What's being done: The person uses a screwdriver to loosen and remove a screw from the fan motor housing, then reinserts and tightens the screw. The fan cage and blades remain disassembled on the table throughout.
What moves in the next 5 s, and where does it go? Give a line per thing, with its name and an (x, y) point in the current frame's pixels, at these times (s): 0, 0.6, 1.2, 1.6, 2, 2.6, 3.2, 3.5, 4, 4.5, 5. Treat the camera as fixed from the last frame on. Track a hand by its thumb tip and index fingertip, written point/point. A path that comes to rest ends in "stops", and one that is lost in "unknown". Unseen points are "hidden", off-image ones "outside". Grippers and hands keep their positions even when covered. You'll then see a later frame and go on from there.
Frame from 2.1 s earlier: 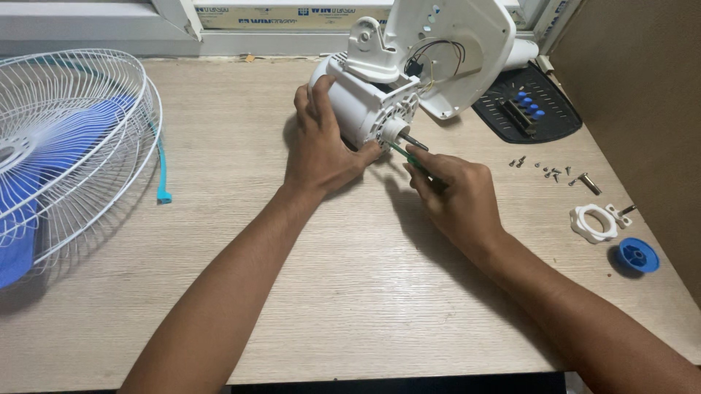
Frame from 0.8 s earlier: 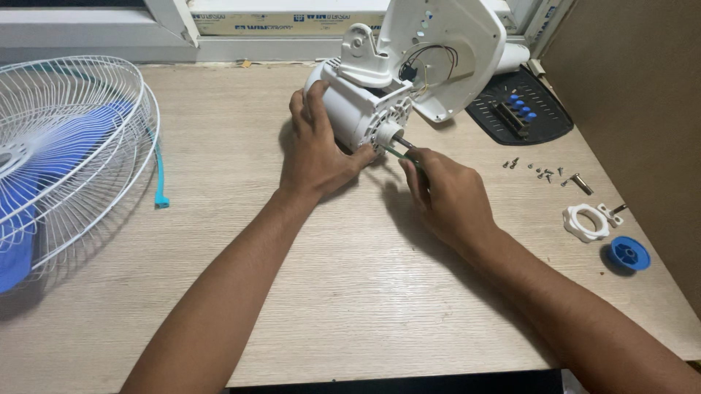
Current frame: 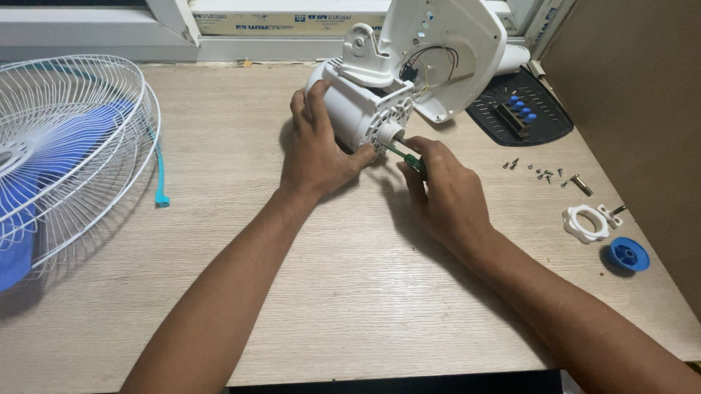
green-handled screwdriver: (413, 162) (407, 157) (406, 154) (424, 156) (403, 154) (407, 152) (397, 153) (396, 156) (418, 163) stops
right hand: (402, 165)/(414, 146) (407, 165)/(404, 150) (405, 165)/(401, 146) (422, 168)/(397, 142) (403, 165)/(402, 147) (404, 157)/(397, 145) (407, 159)/(394, 147) (400, 167)/(394, 149) (409, 163)/(408, 150) (399, 161)/(399, 151) (401, 159)/(400, 151)

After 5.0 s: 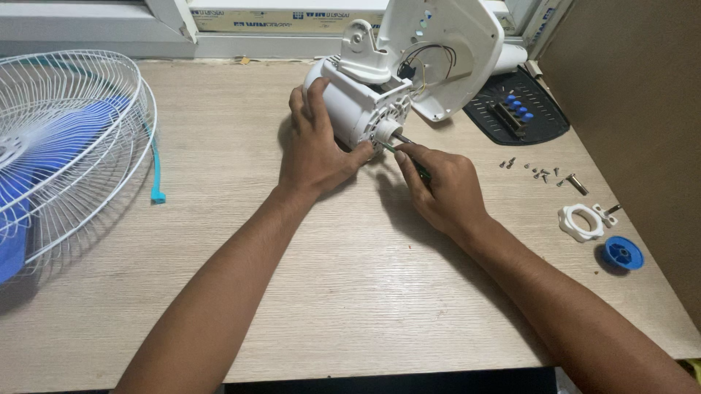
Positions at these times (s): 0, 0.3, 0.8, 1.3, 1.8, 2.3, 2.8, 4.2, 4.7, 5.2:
green-handled screwdriver: (413, 162) (411, 160) (412, 156) (406, 151) (410, 158) (420, 161) (419, 160) (414, 154) (419, 152) (436, 143)
left hand: (366, 145)/(320, 80) (366, 147)/(320, 80) (365, 145)/(320, 80) (364, 145)/(320, 79) (369, 146)/(321, 79) (381, 149)/(382, 121) (383, 152)/(376, 129) (377, 150)/(373, 126) (379, 148)/(371, 129) (383, 150)/(374, 131)
right hand: (398, 157)/(398, 149) (396, 159)/(394, 145) (410, 161)/(387, 143) (401, 155)/(389, 140) (393, 157)/(392, 140) (403, 149)/(402, 144) (402, 150)/(400, 146) (403, 155)/(395, 141) (403, 155)/(404, 138) (420, 145)/(419, 131)

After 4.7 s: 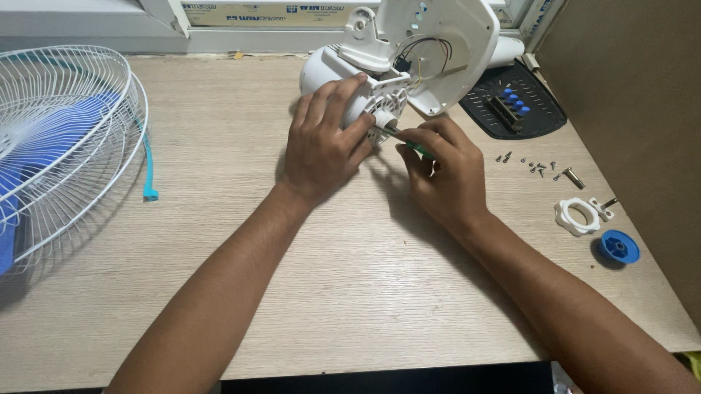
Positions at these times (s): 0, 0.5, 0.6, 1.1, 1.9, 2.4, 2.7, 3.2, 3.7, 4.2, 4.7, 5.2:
green-handled screwdriver: (416, 147) (434, 138) (438, 136) (445, 137) (430, 151) (430, 151) (429, 151) (430, 153) (429, 156) (442, 139) (422, 155) (414, 155)
left hand: (376, 143)/(367, 124) (380, 145)/(370, 125) (378, 142)/(370, 126) (382, 144)/(371, 125) (374, 129)/(366, 119) (372, 136)/(365, 125) (375, 140)/(367, 131) (370, 136)/(364, 123) (368, 141)/(363, 123) (367, 139)/(367, 111) (358, 139)/(362, 102) (358, 140)/(361, 103)
right hand: (400, 150)/(401, 133) (417, 140)/(417, 125) (420, 138)/(422, 123) (424, 131)/(431, 115) (408, 153)/(401, 133) (404, 154)/(400, 136) (403, 154)/(400, 136) (406, 157)/(398, 137) (405, 158)/(395, 136) (431, 138)/(430, 117) (405, 148)/(404, 148) (395, 148)/(392, 146)

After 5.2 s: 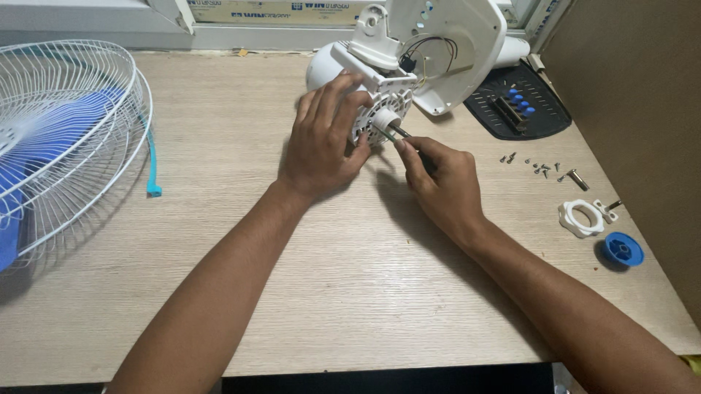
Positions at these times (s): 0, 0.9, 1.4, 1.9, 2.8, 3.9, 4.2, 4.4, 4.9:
green-handled screwdriver: (418, 154) (406, 152) (405, 144) (399, 145) (416, 138) stops
left hand: (362, 139)/(367, 101) (364, 137)/(366, 100) (365, 139)/(366, 100) (366, 137)/(372, 102) (377, 139)/(369, 124) (371, 137)/(365, 121) (374, 140)/(371, 114) (375, 143)/(370, 118) (375, 140)/(368, 126)
right hand: (399, 147)/(396, 146) (396, 151)/(390, 134) (401, 149)/(389, 132) (398, 154)/(387, 132) (424, 149)/(414, 144) stops

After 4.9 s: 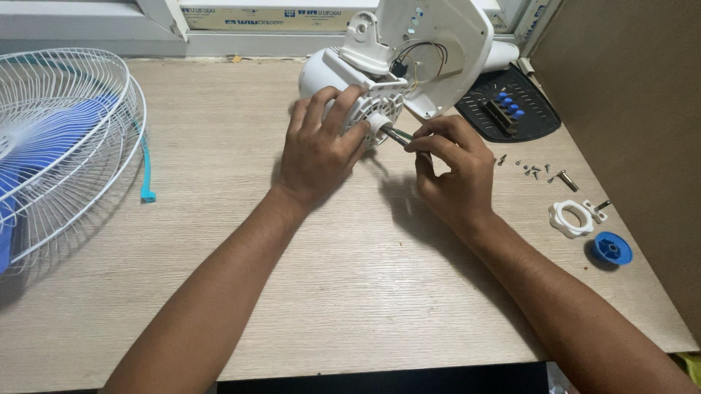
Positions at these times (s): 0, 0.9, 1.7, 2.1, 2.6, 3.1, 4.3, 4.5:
green-handled screwdriver: (411, 141) (429, 133) (407, 146) (328, 128) (306, 98) stops
white fan motor housing: (350, 94) (346, 96) (348, 98) (349, 100) (371, 91) (364, 94) (340, 111) (340, 110)
left hand: (369, 144)/(361, 130) (364, 146)/(362, 123) (387, 151)/(368, 141) (324, 106)/(342, 116) (357, 141)/(308, 105) (360, 143)/(297, 86) (366, 171)/(300, 89) (366, 170)/(300, 87)
right hand: (419, 152)/(410, 145) (427, 129)/(419, 117) (394, 157)/(406, 133) (387, 148)/(396, 133) (405, 130)/(413, 110) (400, 141)/(395, 118) (368, 156)/(370, 136) (369, 154)/(371, 132)

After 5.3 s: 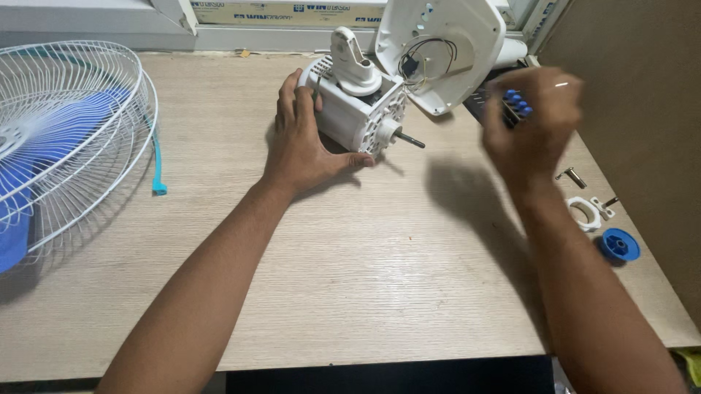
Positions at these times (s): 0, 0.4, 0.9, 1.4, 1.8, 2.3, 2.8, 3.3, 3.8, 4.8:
small metal screw: (489, 90) (500, 113) (511, 135) (502, 143) (502, 140) (506, 142) (507, 142) (507, 142) hidden hidden
right hand: (508, 89)/(503, 86) (604, 96)/(603, 86) (519, 139)/(518, 132) (510, 149)/(507, 140) (510, 146)/(514, 135) (518, 147)/(514, 135) (520, 144)/(518, 132) (517, 148)/(512, 135) (537, 115)/(539, 113) (523, 149)/(508, 132)

